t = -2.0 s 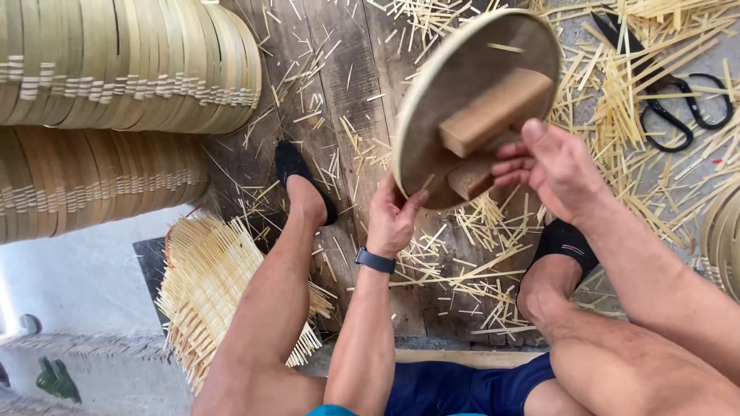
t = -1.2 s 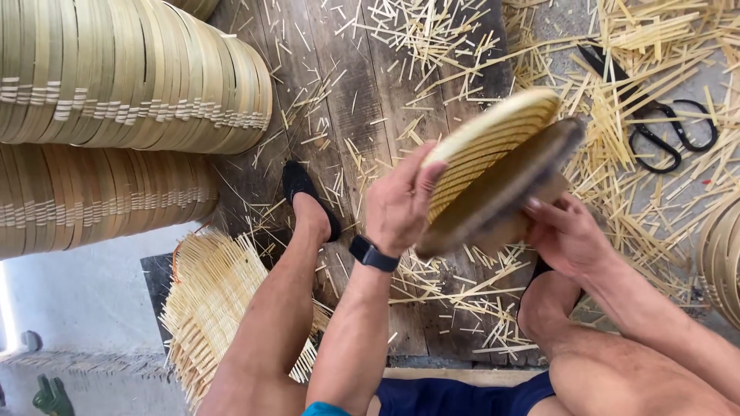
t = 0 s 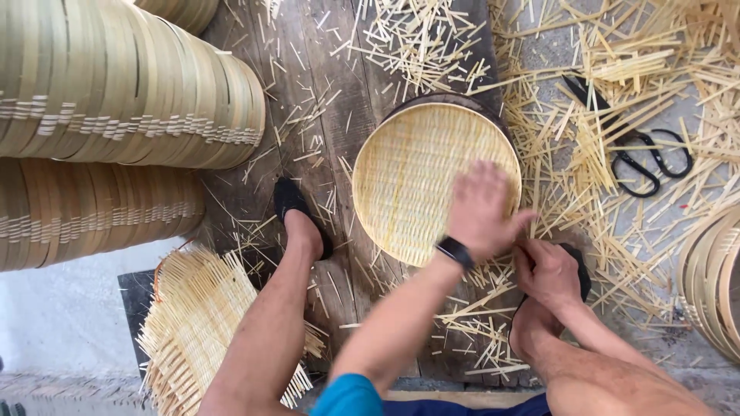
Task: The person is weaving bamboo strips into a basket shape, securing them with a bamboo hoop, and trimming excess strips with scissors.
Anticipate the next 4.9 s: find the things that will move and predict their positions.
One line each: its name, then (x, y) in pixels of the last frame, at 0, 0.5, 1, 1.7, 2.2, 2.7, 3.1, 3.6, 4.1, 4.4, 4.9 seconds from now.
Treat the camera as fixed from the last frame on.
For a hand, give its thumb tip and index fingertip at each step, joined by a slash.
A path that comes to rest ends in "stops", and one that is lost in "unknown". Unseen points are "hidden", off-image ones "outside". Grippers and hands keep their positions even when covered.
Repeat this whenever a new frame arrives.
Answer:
round woven bamboo tray: (436, 185) (402, 93) outside outside outside outside hidden hidden hidden hidden hidden
woven bamboo mat: (208, 327) (208, 327) (208, 327) (208, 327) (205, 367) (172, 307) (455, 172) (461, 178) (456, 180) (461, 187) (465, 185)
left hand: (529, 209)/(501, 168) (352, 179)/(361, 158) outside (125, 283)/(120, 267) (208, 324)/(205, 314) (174, 336)/(178, 314) (417, 264)/(444, 240) (375, 197)/(355, 194) (380, 208)/(377, 203) (383, 212)/(379, 209) (417, 239)/(395, 250)
right hand: (519, 252)/(521, 247) (530, 238)/(532, 233) (561, 241)/(563, 239) (574, 238)/(579, 237) (542, 242)/(545, 240) (536, 245)/(538, 239) (608, 157)/(548, 154) (543, 183)/(540, 172) (543, 186)/(536, 176) (545, 197)/(540, 184) (543, 195)/(540, 184)

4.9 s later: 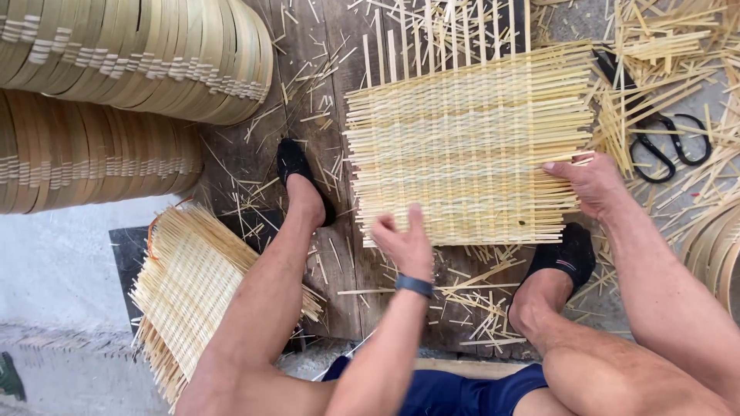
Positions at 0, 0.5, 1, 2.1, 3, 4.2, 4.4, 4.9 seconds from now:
bamboo hoop: hidden hidden outside outside (481, 151) (461, 141) (449, 145) (458, 151)
left hand: (416, 205)/(392, 216) (444, 240)/(447, 238) (451, 237)/(457, 239) (672, 294)/(680, 216) (347, 124)/(365, 144) (349, 153)/(366, 157) (361, 148)/(363, 152) (378, 168)/(373, 155)
right hand: (547, 167)/(544, 156) (600, 174)/(609, 164) outside outside (622, 30)/(598, 84) (571, 118)/(571, 105) (536, 140)/(542, 120) (541, 143)/(548, 133)

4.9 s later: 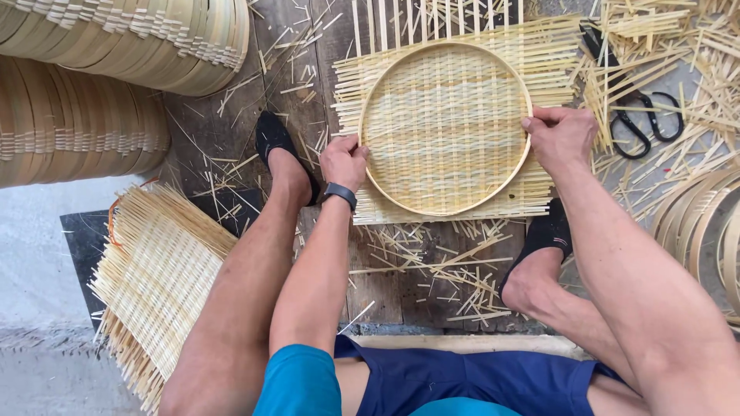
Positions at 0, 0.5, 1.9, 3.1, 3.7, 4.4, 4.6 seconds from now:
woven bamboo mat: (449, 129) (449, 129) (465, 108) (470, 105) (456, 121) (454, 126) (452, 116)
bamboo hoop: (445, 129) (448, 129) (467, 110) (469, 112) (457, 122) (454, 128) (452, 116)
left hand: (364, 148)/(358, 134) (370, 147)/(364, 141) (453, 41)/(444, 20) (448, 35)/(453, 27) (447, 39)/(438, 56) (403, 55)/(392, 84) (382, 64)/(378, 71)
right hand: (527, 121)/(533, 110) (528, 118)/(538, 112) (438, 204)/(438, 138) (441, 110)/(453, 87) (484, 27)/(488, 29) (503, 40)/(504, 65) (524, 34)/(528, 43)

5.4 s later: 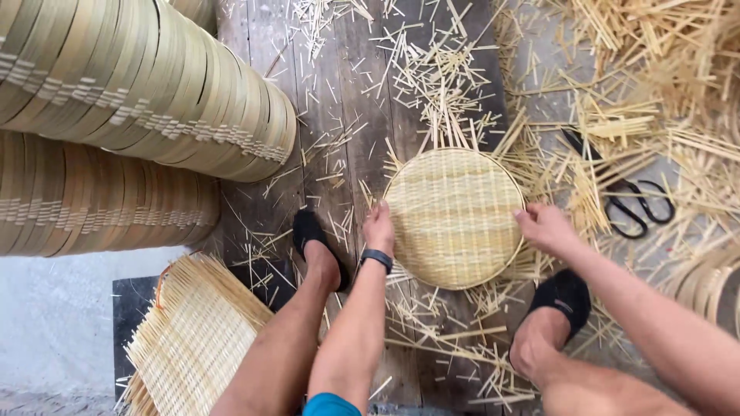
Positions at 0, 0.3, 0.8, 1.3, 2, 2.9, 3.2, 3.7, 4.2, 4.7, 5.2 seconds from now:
woven bamboo mat: (452, 217) (463, 182) (467, 217) (465, 221) (455, 216) (455, 221) stops
bamboo hoop: (452, 217) (463, 182) (464, 211) (464, 214) (458, 210) (458, 216) (460, 217) (463, 216) (463, 217) (467, 218) (464, 224)
large black scissors: (613, 181) (613, 181) (613, 181) (602, 189) (611, 216) (558, 215) (552, 223) (543, 214) (539, 194) (531, 189) (525, 187)
left hand: (383, 202)/(385, 205) (363, 194)/(382, 189) (377, 194)/(392, 197) (495, 220)/(455, 176) (480, 230)/(433, 175) (493, 226)/(481, 184) (483, 235)/(472, 198) (485, 238)/(475, 198) (484, 238)/(477, 197) (474, 249)/(486, 210) (460, 257)/(487, 228)
right hand: (517, 213)/(526, 210) (555, 165)/(555, 181) (561, 206)/(538, 207) (607, 229)/(636, 216) (587, 258)/(587, 267) (541, 239)/(555, 260) (548, 248)/(585, 240) (548, 240)/(579, 225) (543, 214)/(579, 205) (543, 214)/(569, 189) (540, 211)/(566, 194)

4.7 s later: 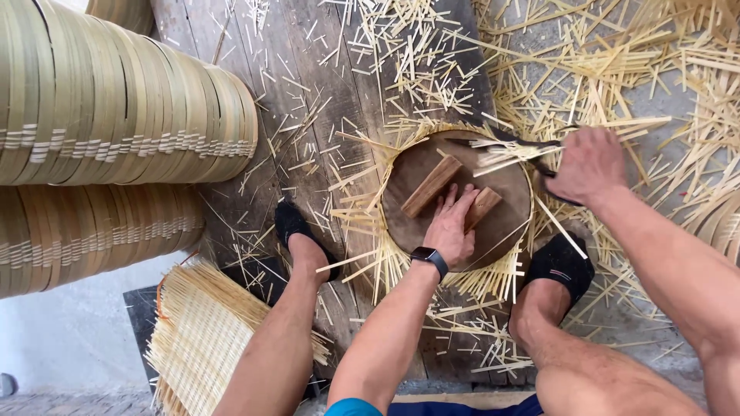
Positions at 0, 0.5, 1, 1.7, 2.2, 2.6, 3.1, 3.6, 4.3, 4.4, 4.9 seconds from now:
round wooden mold with two blocks: (456, 201) (454, 207) (449, 205) (441, 211) (443, 212) (444, 212) (444, 214) (442, 215) (437, 217) (440, 213) (444, 217)
woven bamboo mat: (451, 206) (448, 209) (444, 205) (436, 209) (437, 209) (439, 209) (441, 210) (441, 212) (437, 214) (439, 211) hidden
bamboo hoop: (456, 201) (454, 207) (449, 205) (441, 211) (443, 212) (444, 212) (444, 214) (442, 215) (437, 217) (440, 213) (444, 217)
large black scissors: (526, 150) (519, 149) (516, 149) (527, 158) (521, 158) (507, 154) (504, 156) (503, 153) (513, 162) (528, 160) (532, 164)
left hand: (469, 233)/(474, 189) (454, 243)/(479, 207) (445, 247)/(475, 227) (480, 202)/(412, 184) (483, 222)/(421, 179) (481, 234)/(432, 178) (475, 248)/(444, 182) (460, 250)/(458, 193) (441, 259)/(465, 221) (463, 258)/(460, 220) (466, 191)/(394, 205)
right hand: (545, 176)/(573, 141) (541, 173)/(571, 146) (542, 174)/(567, 147) (559, 164)/(583, 166) (563, 172)/(574, 168) (534, 174)/(541, 140) (526, 179)/(542, 145) (530, 172)/(544, 147) (538, 166)/(564, 166) (558, 170)/(580, 174) (561, 170)/(583, 172)

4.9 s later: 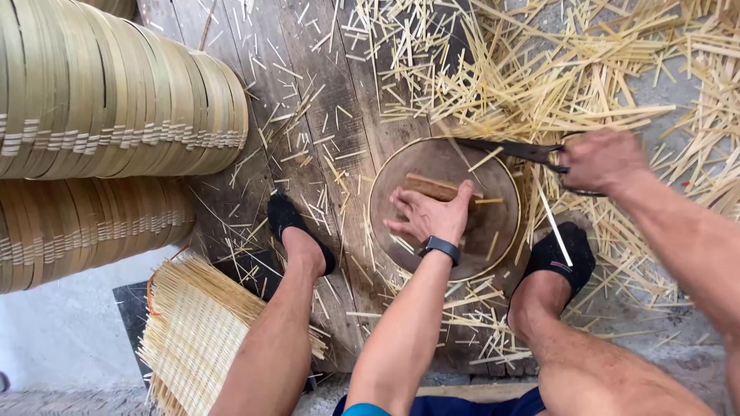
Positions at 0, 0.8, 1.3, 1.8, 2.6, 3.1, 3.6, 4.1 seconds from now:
round wooden mold with two blocks: (444, 208) (445, 212) (445, 213) (463, 222) (449, 216) (453, 209) (446, 202) (449, 186)
bamboo hoop: (444, 208) (445, 212) (445, 213) (463, 222) (449, 216) (453, 209) (446, 202) (441, 177)
large black scissors: (534, 153) (546, 145) (596, 114) (611, 114) stops
left hand: (466, 181)/(393, 197) (481, 211)/(407, 180) (459, 182)/(428, 162) (470, 152)/(457, 150) (381, 201)/(376, 201) (421, 266)/(425, 267) (414, 255)/(407, 246) (406, 240)/(395, 202)
right hand: (564, 158)/(586, 160) (559, 165)/(598, 145) (587, 150)/(628, 143) (518, 204)/(528, 203) (515, 210)/(526, 209) (511, 231)/(515, 234) (505, 219)/(524, 225) (454, 201)/(460, 186)

